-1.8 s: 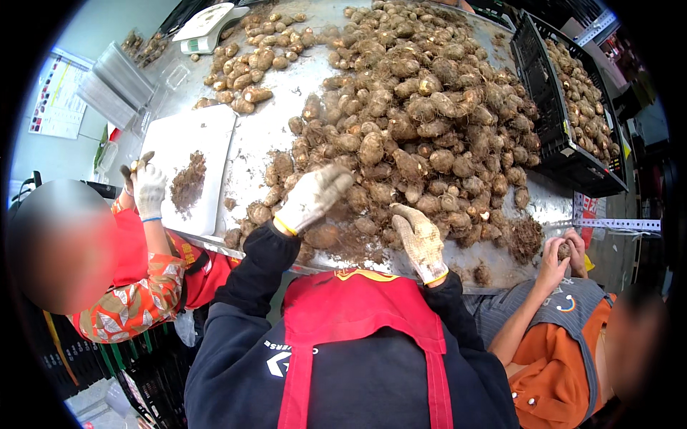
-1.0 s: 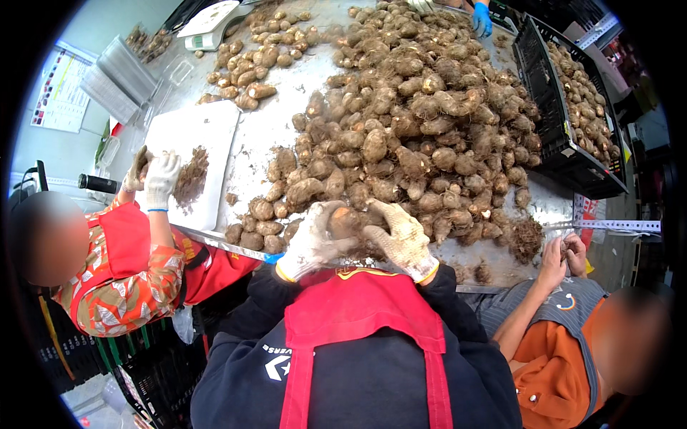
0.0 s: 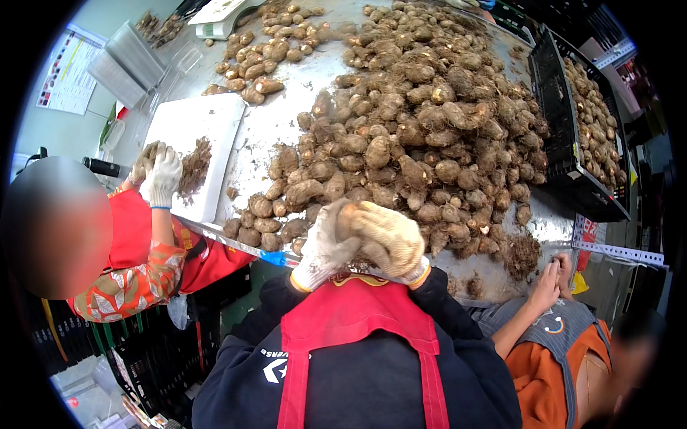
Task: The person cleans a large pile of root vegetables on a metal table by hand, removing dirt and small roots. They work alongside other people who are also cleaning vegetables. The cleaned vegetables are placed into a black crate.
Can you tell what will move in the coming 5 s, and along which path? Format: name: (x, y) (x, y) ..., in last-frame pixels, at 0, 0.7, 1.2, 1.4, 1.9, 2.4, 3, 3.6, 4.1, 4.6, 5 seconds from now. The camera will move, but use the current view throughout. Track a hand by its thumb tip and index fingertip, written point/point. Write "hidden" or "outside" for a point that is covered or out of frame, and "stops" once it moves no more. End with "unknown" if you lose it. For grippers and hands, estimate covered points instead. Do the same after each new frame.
large brown taro root: (348, 222) (346, 217) (355, 223) (359, 221) (348, 216) (344, 208) (329, 221) (331, 225) (330, 232) (339, 221) (346, 211)
left hand: (356, 235)/(343, 199) (357, 237)/(339, 194) (369, 242)/(355, 201) (366, 235)/(367, 200) (349, 222)/(360, 194) (345, 206)/(347, 187) (301, 194)/(341, 198) (290, 206)/(342, 208) (321, 199)/(350, 205) (343, 201)/(349, 191) (340, 188)/(352, 190)
right hand: (365, 242)/(358, 218) (340, 227)/(357, 198) (376, 213)/(378, 200) (380, 217)/(381, 206) (367, 230)/(389, 204) (353, 229)/(355, 220) (369, 229)/(376, 199) (356, 232)/(363, 196) (329, 262)/(315, 202) (343, 170)/(328, 140) (332, 181)/(338, 138)

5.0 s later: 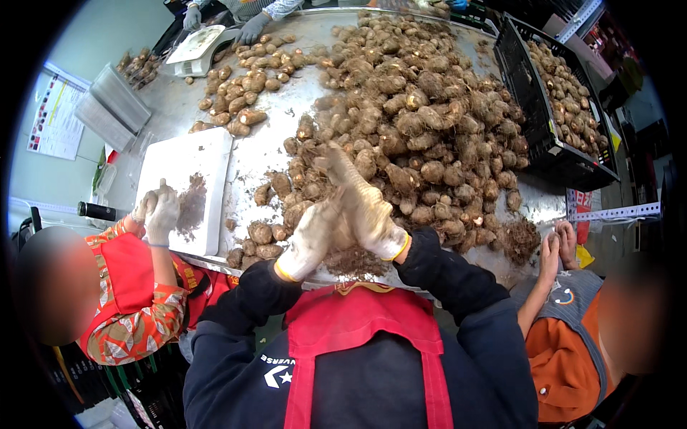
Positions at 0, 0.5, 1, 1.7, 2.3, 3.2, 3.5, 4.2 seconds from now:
left hand: (334, 204)/(346, 204) (342, 210)/(348, 199) (303, 200)/(336, 195) (303, 200)/(339, 199) (310, 197)/(336, 194) (296, 198)/(332, 195) (306, 206)/(339, 204) (308, 206)/(335, 206)
right hand: (327, 197)/(326, 156) (347, 176)/(332, 171) (345, 213)/(338, 185) (353, 206)/(361, 202) (352, 215)/(354, 194) (348, 242)/(350, 233) (372, 214)/(367, 198) (358, 229)/(358, 216)

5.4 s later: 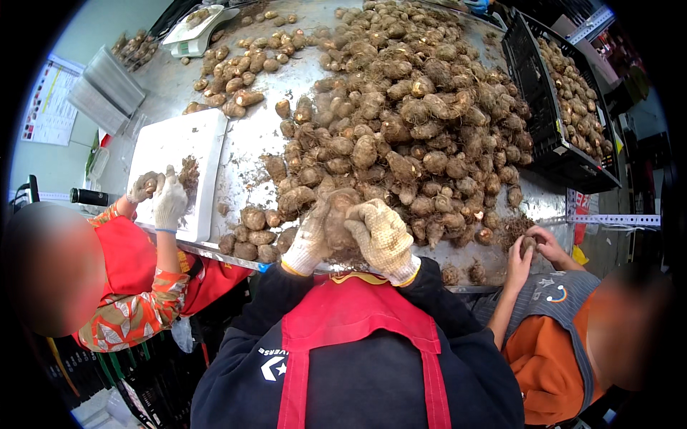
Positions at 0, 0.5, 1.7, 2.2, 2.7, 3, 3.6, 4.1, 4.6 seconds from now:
large brown taro root: (341, 218) (345, 214) (346, 205) (350, 214) (346, 223) (341, 212) (345, 206) (357, 217) (347, 216)
left hand: (321, 195)/(344, 191) (331, 197)/(340, 187) (325, 193)/(330, 184) (345, 208)/(343, 191) (353, 225)/(346, 188) (345, 203)/(341, 182) (326, 191)/(342, 190) (349, 212)/(348, 208) (334, 197)/(357, 205)
right hand: (349, 227)/(353, 219) (347, 222)/(357, 202) (359, 212)/(365, 195) (390, 199)/(388, 192) (379, 199)/(376, 195) (367, 218)/(367, 200) (370, 210)/(376, 190) (362, 194)/(357, 184) (359, 215)/(357, 191)

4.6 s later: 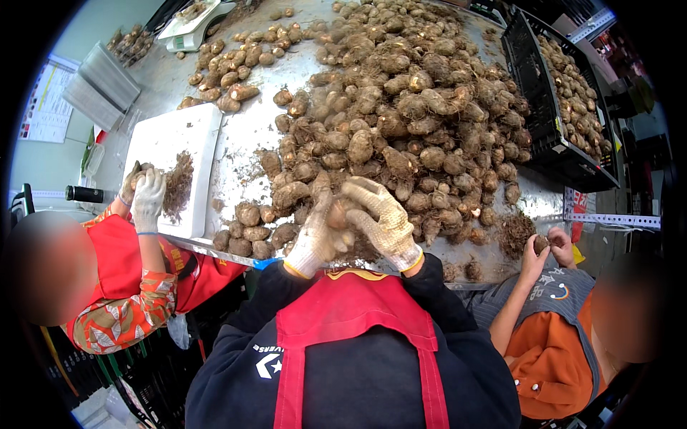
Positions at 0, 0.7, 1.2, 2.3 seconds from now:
left hand: (328, 193)/(352, 201) (340, 203)/(346, 195) (323, 190)/(354, 196) (317, 190)/(353, 199)
right hand: (354, 211)/(352, 187) (357, 201)/(355, 191) (360, 207)/(363, 179) (356, 211)/(365, 206)

